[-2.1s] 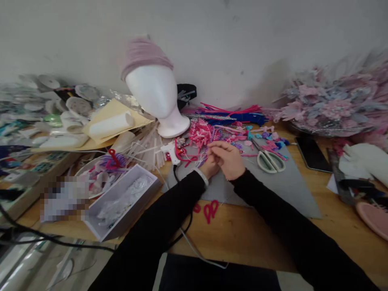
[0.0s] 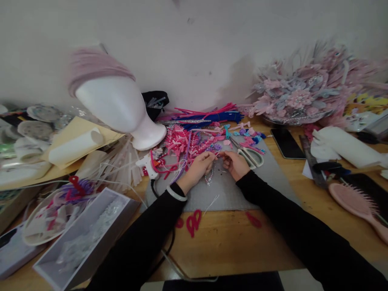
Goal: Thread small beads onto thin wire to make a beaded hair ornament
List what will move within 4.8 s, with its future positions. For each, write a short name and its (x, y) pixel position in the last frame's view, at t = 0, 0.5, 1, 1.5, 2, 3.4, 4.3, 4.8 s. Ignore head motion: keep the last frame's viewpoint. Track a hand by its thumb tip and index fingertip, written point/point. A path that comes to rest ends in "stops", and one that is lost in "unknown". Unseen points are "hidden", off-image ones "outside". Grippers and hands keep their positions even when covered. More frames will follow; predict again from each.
left hand: (216, 156)/(216, 160) (217, 156)/(216, 162) (217, 157)/(214, 161) (218, 159)/(217, 162) (219, 159)/(216, 162) (208, 149)/(215, 154) (207, 149)/(213, 149) (204, 148)/(212, 147)
right hand: (223, 151)/(221, 154) (221, 154)/(219, 153) (220, 158)/(220, 159) (217, 157)/(221, 160) (221, 153)/(223, 157) (216, 155)/(219, 162) (213, 160)/(216, 162) (215, 154)/(223, 162)

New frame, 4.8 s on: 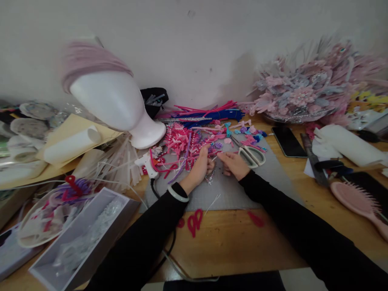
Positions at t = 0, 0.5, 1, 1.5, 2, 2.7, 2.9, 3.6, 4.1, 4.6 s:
right hand: (217, 153)/(224, 160) (215, 157)/(221, 160) (218, 151)/(225, 158) (211, 160)/(215, 162) (216, 155)/(221, 158) (223, 162)/(225, 156) (225, 165)/(226, 155) (224, 164)/(228, 154) (226, 160)/(227, 153) (222, 157)/(226, 157)

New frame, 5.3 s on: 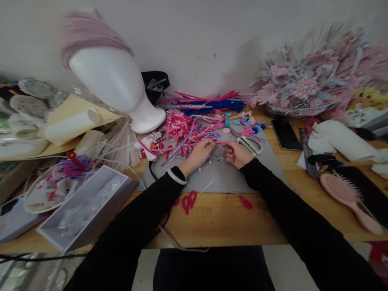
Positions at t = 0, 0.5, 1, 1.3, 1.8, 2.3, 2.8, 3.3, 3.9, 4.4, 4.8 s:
left hand: (215, 144)/(214, 148) (215, 144)/(214, 148) (216, 144)/(215, 148) (213, 138)/(219, 145) (209, 135)/(210, 131) (201, 127)/(203, 121) (201, 126)/(201, 121) (197, 128)/(197, 124) (214, 145)/(215, 150) (216, 146)/(219, 145) (219, 145)/(220, 144)
right hand: (225, 144)/(224, 145) (221, 146)/(223, 147) (216, 150)/(217, 145) (222, 143)/(223, 142) (229, 143)/(227, 140) (206, 153)/(204, 155) (211, 151)/(207, 155) (214, 151)/(219, 156) (220, 146)/(220, 152) stops

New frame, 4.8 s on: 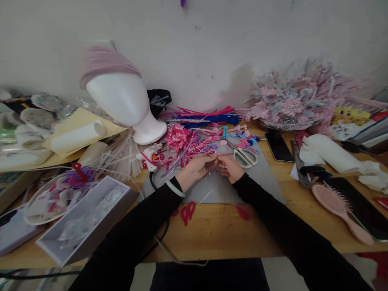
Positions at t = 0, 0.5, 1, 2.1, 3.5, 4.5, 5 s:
thin wire sprig with clear beads: (214, 164) (213, 163) (209, 159) (204, 165) (211, 169) stops
left hand: (216, 157)/(217, 156) (212, 153)/(214, 151) (200, 143)/(201, 139) (199, 144)/(197, 140) (213, 162)/(211, 155) (213, 160)/(215, 157) (215, 160)/(214, 159)
right hand: (217, 157)/(216, 163) (216, 158)/(217, 164) (214, 160)/(216, 166) (202, 176)/(201, 185) (216, 155)/(216, 157) (216, 156)/(216, 159) (220, 156)/(222, 155)

